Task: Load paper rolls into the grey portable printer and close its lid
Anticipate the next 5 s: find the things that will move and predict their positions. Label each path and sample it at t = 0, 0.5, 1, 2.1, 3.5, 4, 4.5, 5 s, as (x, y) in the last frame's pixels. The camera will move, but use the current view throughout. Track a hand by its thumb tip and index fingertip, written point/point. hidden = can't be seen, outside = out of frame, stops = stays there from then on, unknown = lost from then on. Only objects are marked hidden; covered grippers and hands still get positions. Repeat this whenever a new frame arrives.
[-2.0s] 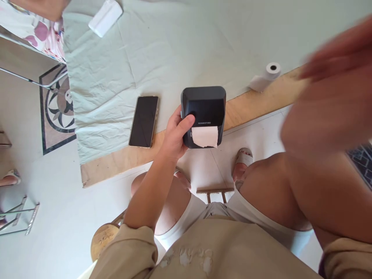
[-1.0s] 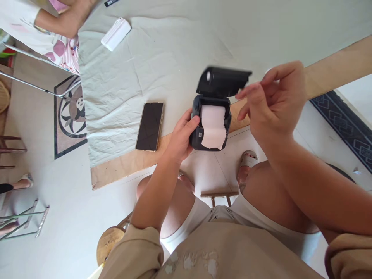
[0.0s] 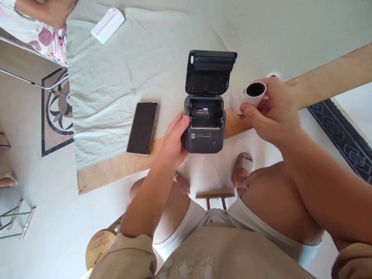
paper roll with wide black core: (251, 96) (241, 99) (239, 112) stops
white paper roll with narrow core: (274, 76) (274, 76) (274, 76) (218, 111) (208, 144) stops
left hand: (187, 113)/(195, 115) (183, 111)/(194, 115) (182, 112)/(194, 115) (191, 114)/(199, 113) (207, 144)/(195, 110) (200, 129)/(202, 114) (183, 116)/(198, 116) (179, 111)/(194, 120)
right hand: (239, 107)/(244, 95) (234, 110)/(238, 99) (269, 87)/(278, 73) (220, 117)/(212, 95) (218, 128)/(220, 128) (214, 131)/(211, 111) (214, 132)/(211, 110) (214, 134)/(219, 107)

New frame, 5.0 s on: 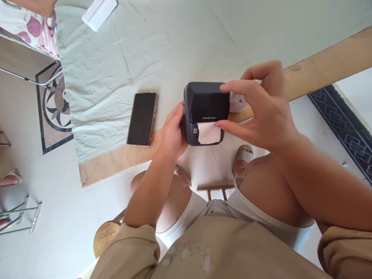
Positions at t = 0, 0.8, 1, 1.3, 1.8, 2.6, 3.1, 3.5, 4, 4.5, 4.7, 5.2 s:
paper roll with wide black core: (237, 102) (237, 102) (237, 102) (237, 102) (237, 102) (237, 102) (235, 87) (245, 93) (241, 91) (258, 84) (258, 74) (210, 91)
white paper roll with narrow core: (209, 133) (209, 119) (208, 113) (214, 115) (224, 102) (271, 67) (276, 64) stops
left hand: (177, 98)/(193, 109) (190, 104)/(200, 102) (190, 105)/(199, 102) (199, 111)/(205, 101) (191, 105)/(202, 101) (184, 101)/(195, 102) (180, 98)/(195, 102) (174, 96)/(193, 100) (178, 97)/(195, 103) (182, 98)/(194, 100) (190, 96)/(197, 100) (192, 98)/(198, 97)
right hand: (214, 121)/(219, 91) (229, 99)/(243, 92) (248, 80)/(260, 89) (222, 102)/(216, 105) (230, 110)/(237, 88) (262, 79)/(272, 52) (228, 99)/(224, 83) (234, 96)/(234, 80) (232, 92)/(231, 83) (241, 95)/(250, 61) (239, 97)/(249, 53) (220, 99)/(203, 89)

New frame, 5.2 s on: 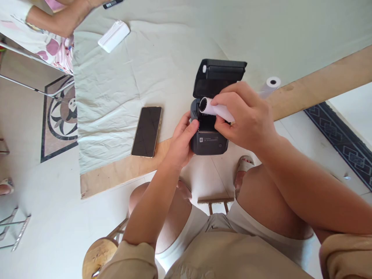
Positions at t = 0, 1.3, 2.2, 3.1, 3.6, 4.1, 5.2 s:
grey portable printer: (209, 124) (212, 127) (212, 125) (211, 124) (210, 122) (200, 119) (202, 120)
paper roll with wide black core: (215, 109) (216, 147) (211, 146) (216, 129) (228, 113) (245, 103) (234, 108)
white paper roll with narrow core: (270, 86) (270, 86) (270, 86) (270, 86) (270, 86) (270, 86) (288, 68)
left hand: (197, 114)/(202, 111) (206, 132)/(201, 114) (180, 112)/(202, 120) (205, 123)/(209, 123) (198, 120)/(204, 122) (178, 111)/(196, 116) (182, 113)/(197, 119)
right hand: (222, 113)/(207, 105) (219, 131)/(214, 102) unknown

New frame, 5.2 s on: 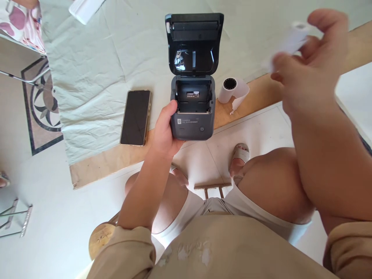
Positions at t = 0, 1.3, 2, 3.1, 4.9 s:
grey portable printer: (193, 105) (199, 103) (203, 109) (203, 111) (201, 106)
white paper roll with narrow core: (291, 43) (200, 113) (202, 133) (201, 133) hidden
left hand: (171, 96)/(188, 104) (199, 111)/(192, 100) (196, 109)/(194, 97) (171, 96)/(186, 114) (177, 94)/(194, 106)
right hand: (273, 68)/(301, 22) (207, 124)/(212, 125) (215, 112)/(216, 94) (213, 126)/(206, 95) unknown

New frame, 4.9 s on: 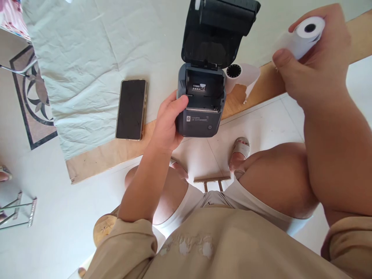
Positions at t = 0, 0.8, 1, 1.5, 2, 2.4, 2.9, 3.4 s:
paper roll with wide black core: (234, 77) (237, 75) (243, 73) (292, 40) (212, 86) (207, 92) (208, 90) (203, 100)
left hand: (174, 83)/(193, 97) (177, 84)/(194, 97) (179, 84)/(194, 97) (182, 86)/(194, 98) (186, 92)/(195, 105) (184, 96)/(193, 101) (186, 99)/(196, 100) (198, 101)/(192, 94)

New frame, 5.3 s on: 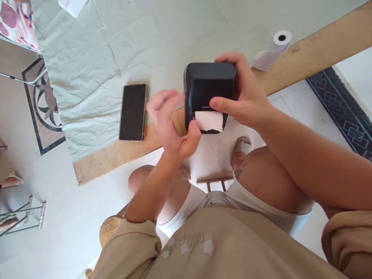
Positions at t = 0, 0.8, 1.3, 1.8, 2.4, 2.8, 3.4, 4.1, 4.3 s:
grey portable printer: (209, 97) (209, 94) (202, 94) (200, 92) (203, 90) (203, 93) (200, 89) stops
paper roll with wide black core: (209, 120) (208, 118) (200, 124) (196, 121) (206, 92) (212, 87) (245, 70) (238, 78) (238, 78)
white paper roll with narrow core: (277, 46) (277, 46) (277, 46) (277, 46) (277, 46) (277, 46) (277, 46) (275, 45) (287, 37)
left hand: (196, 118)/(191, 102) (177, 102)/(182, 96) (159, 75)/(195, 85) unknown
right hand: (208, 107)/(210, 65) (205, 104)/(214, 62) (202, 109)/(204, 54) (205, 116)/(203, 56) (221, 83)/(217, 80) (224, 98)/(231, 78) (230, 92)/(240, 71) (255, 68)/(267, 32) (270, 60)/(296, 7)

